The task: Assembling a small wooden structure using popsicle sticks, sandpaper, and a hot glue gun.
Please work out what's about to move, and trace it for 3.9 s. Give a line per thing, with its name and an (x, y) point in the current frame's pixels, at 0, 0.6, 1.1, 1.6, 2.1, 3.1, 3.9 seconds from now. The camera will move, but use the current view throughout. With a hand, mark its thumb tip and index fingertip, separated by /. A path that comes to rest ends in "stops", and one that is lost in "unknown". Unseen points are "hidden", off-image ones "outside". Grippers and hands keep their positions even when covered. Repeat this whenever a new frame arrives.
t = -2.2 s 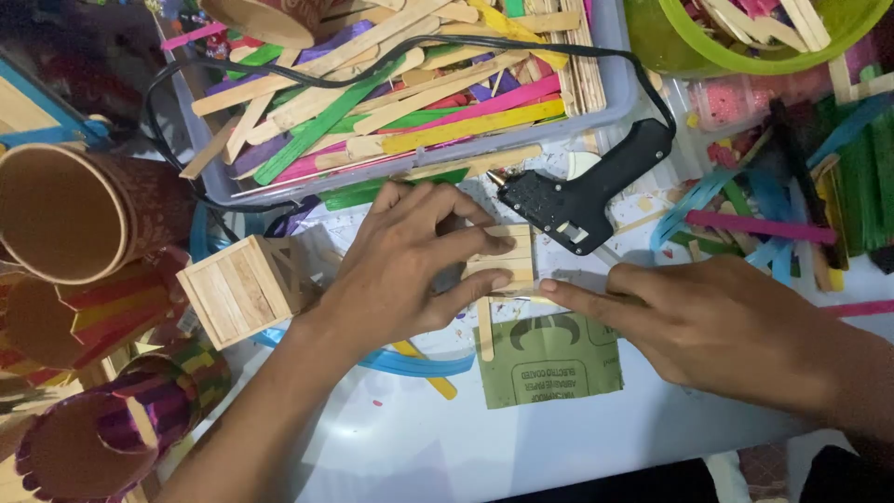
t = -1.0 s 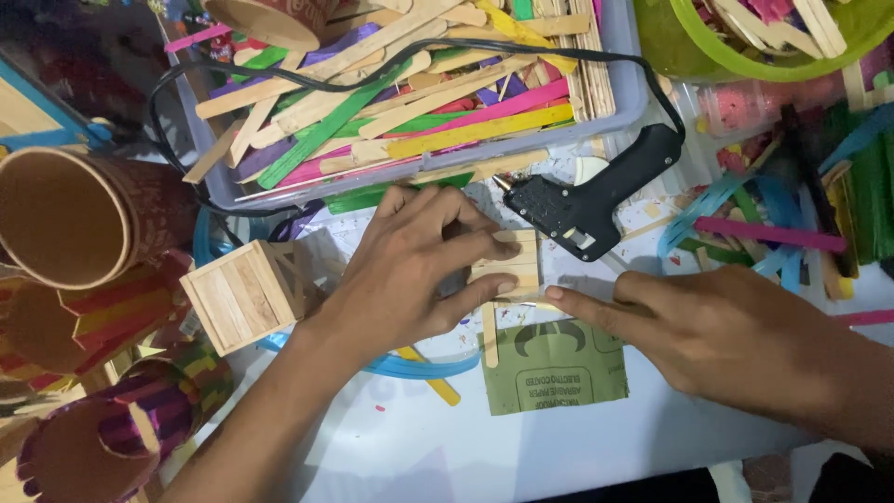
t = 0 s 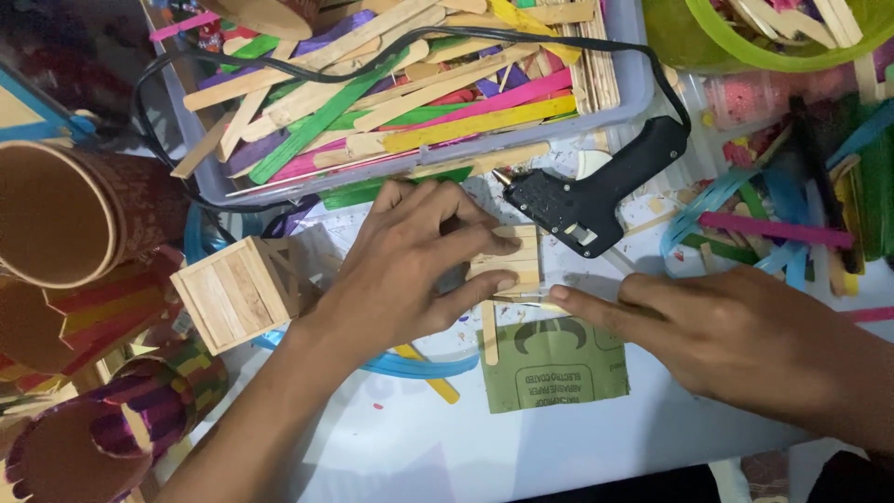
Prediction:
right hand: (669, 312)/(558, 297) (684, 321)/(579, 290) (659, 314)/(553, 297) (661, 318)/(552, 287) (668, 329)/(558, 303) (664, 323)/(554, 302) (671, 328)/(573, 294)

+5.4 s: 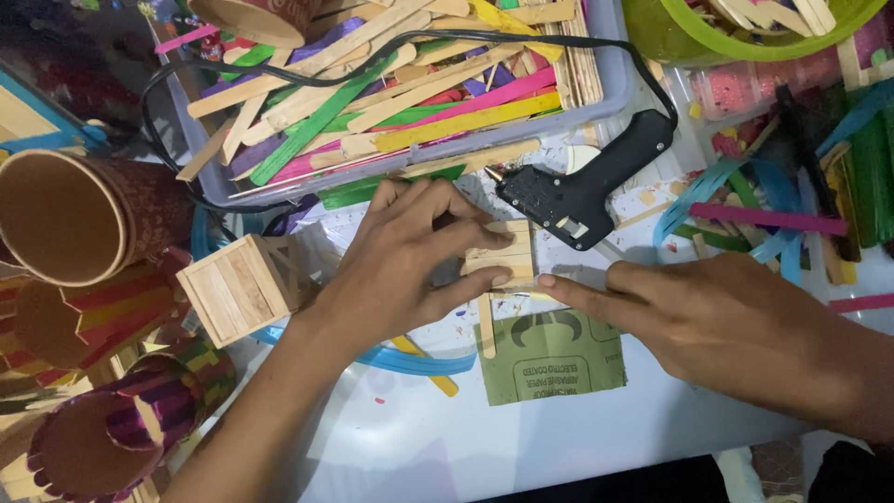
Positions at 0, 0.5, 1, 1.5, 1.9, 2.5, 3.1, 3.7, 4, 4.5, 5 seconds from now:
shallow square popsicle-stick box: (500, 254) (499, 254) (498, 254) (483, 260) (470, 204) (484, 281) (500, 325) (479, 265) (482, 292) (480, 307) (537, 328)
pale yellow utility knife: (550, 292) (566, 294) (662, 202) (606, 393) stops
plain popsicle stick: (486, 326) (485, 325) (489, 338) (582, 353) (679, 246) (693, 307) (652, 322) (654, 260) (621, 292) hidden hidden
left hand: (506, 276)/(507, 240) (505, 275)/(502, 240) (514, 287)/(500, 240) (530, 304)/(445, 187) (510, 220)/(454, 170) (539, 333)/(487, 270) (543, 390)/(501, 299) (550, 304)/(464, 272) (565, 308)/(446, 304) (523, 350)/(443, 263) (575, 377)/(530, 290)
right hand: (652, 305)/(549, 282) (682, 320)/(576, 281) (704, 255)/(651, 187) (571, 426)/(552, 321) (650, 224)/(611, 217) (668, 324)/(613, 285) (664, 318)/(613, 303) (650, 277)/(650, 237) (591, 322)/(651, 296) (602, 404)/(614, 347) (615, 362)/(592, 321)

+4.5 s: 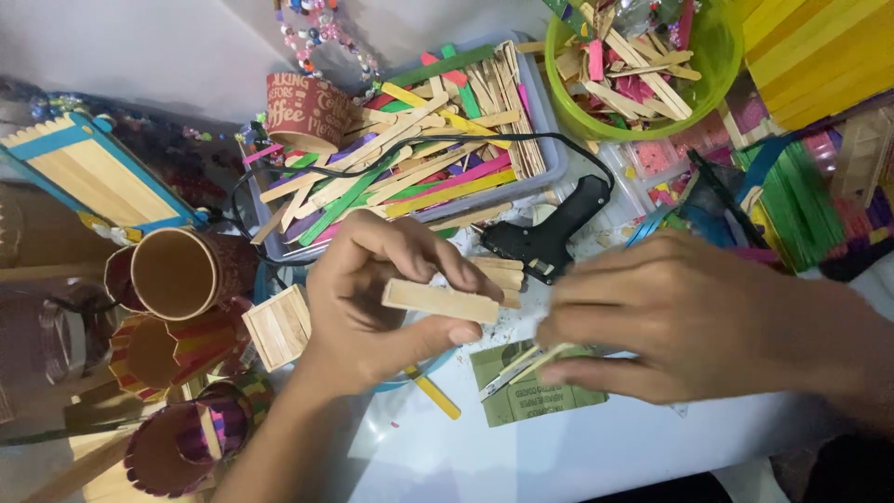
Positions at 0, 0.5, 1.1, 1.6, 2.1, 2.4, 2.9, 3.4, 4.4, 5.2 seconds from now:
shallow square popsicle-stick box: (440, 300) (481, 316) (403, 301) (409, 307) (423, 276) (430, 263) (445, 304) (447, 325) (455, 338) (461, 306)
pale yellow utility knife: (528, 363) (528, 363) (528, 363) (538, 360) (650, 315) (689, 248) (556, 257) (511, 275) (575, 232) (578, 260)
left hand: (470, 329)/(416, 274) (512, 352)/(475, 291) (440, 299)/(450, 279) (437, 304)/(423, 280) (461, 280)/(481, 250) (467, 268)/(426, 252) (485, 325)/(467, 242) (487, 345)/(475, 308) (454, 366)/(479, 334) (453, 289)/(426, 278)
right hand: (545, 382)/(556, 342) (539, 341)/(509, 305) (618, 313)/(588, 279) (582, 336)/(574, 327) (682, 333)/(662, 307) (698, 278)/(695, 242) (535, 304)/(536, 272) (526, 295)/(521, 292) (558, 264)/(574, 264) (556, 296)/(568, 289)

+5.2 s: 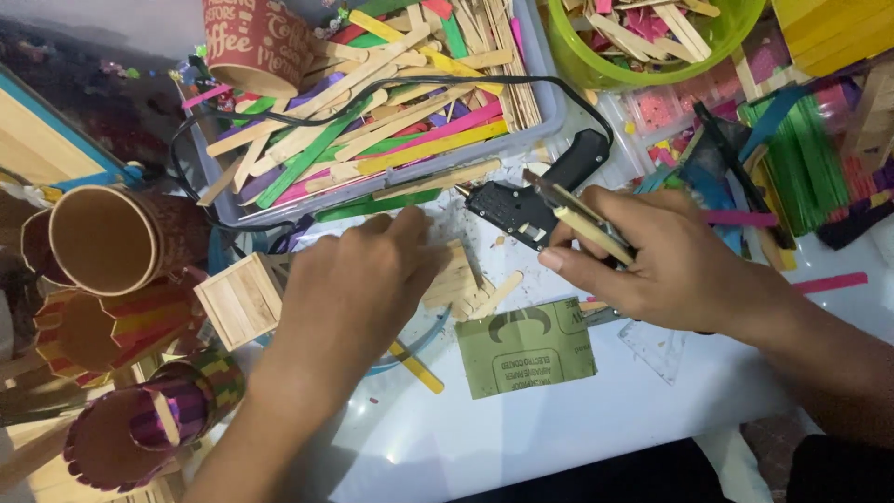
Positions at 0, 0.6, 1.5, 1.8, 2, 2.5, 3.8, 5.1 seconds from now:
shallow square popsicle-stick box: (444, 275) (448, 269) (457, 272) (452, 271) (444, 279) (454, 275) (462, 265) (462, 266)
pale yellow utility knife: (587, 224) (577, 235) (570, 247) (579, 241) (572, 248) (571, 253) (589, 237) (581, 280)
left hand: (436, 258)/(406, 245) (376, 365)/(421, 329) (461, 297)/(447, 261) (431, 302)/(442, 264) (417, 299)/(435, 257) (409, 275)/(451, 228) (453, 284)/(464, 247) (453, 283)/(466, 240)
right hand: (549, 264)/(561, 257) (555, 271)/(579, 259) (570, 289)/(603, 268) (578, 279)/(601, 257) (574, 282)/(619, 262) (576, 291)/(609, 269) (603, 274)/(599, 232) (638, 300)/(583, 260)

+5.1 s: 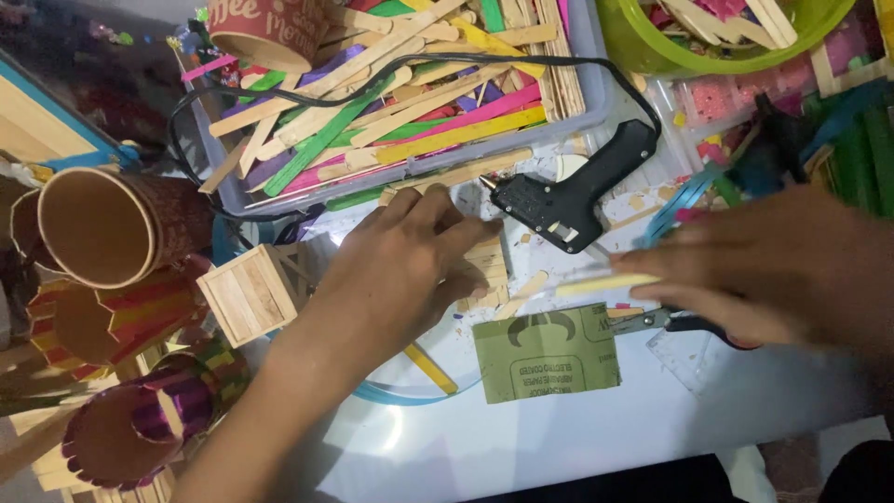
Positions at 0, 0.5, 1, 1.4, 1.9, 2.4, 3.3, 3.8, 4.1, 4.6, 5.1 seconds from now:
pale yellow utility knife: (608, 281) (578, 274) (566, 277) (563, 279) (561, 281) (573, 279) (561, 281) (580, 282) (562, 283) (567, 280) (560, 286)
left hand: (472, 281)/(489, 235) (466, 275)/(481, 222) (467, 279)/(488, 223) (478, 278)/(480, 221) (472, 278)/(472, 229) stops
right hand: (669, 306)/(612, 260) (658, 295)/(578, 265) (656, 280)/(566, 264) (650, 281)/(555, 265) (657, 293)/(561, 265) (677, 299)/(575, 261) (659, 287)/(556, 261) (666, 299)/(581, 267) (671, 291)/(561, 263) (672, 298)/(570, 265) (657, 296)/(558, 273)

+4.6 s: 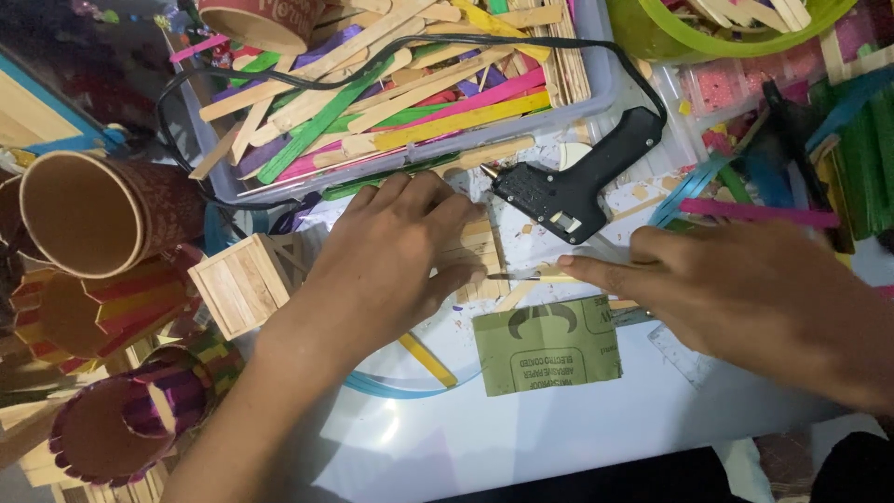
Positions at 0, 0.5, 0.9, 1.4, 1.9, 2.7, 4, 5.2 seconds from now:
right hand: (674, 291)/(570, 259) (659, 290)/(559, 266) (674, 290)/(566, 259) (667, 297)/(567, 267) (676, 281)/(570, 257) (681, 291)/(588, 275) (670, 293)/(587, 257) (667, 293)/(565, 257)

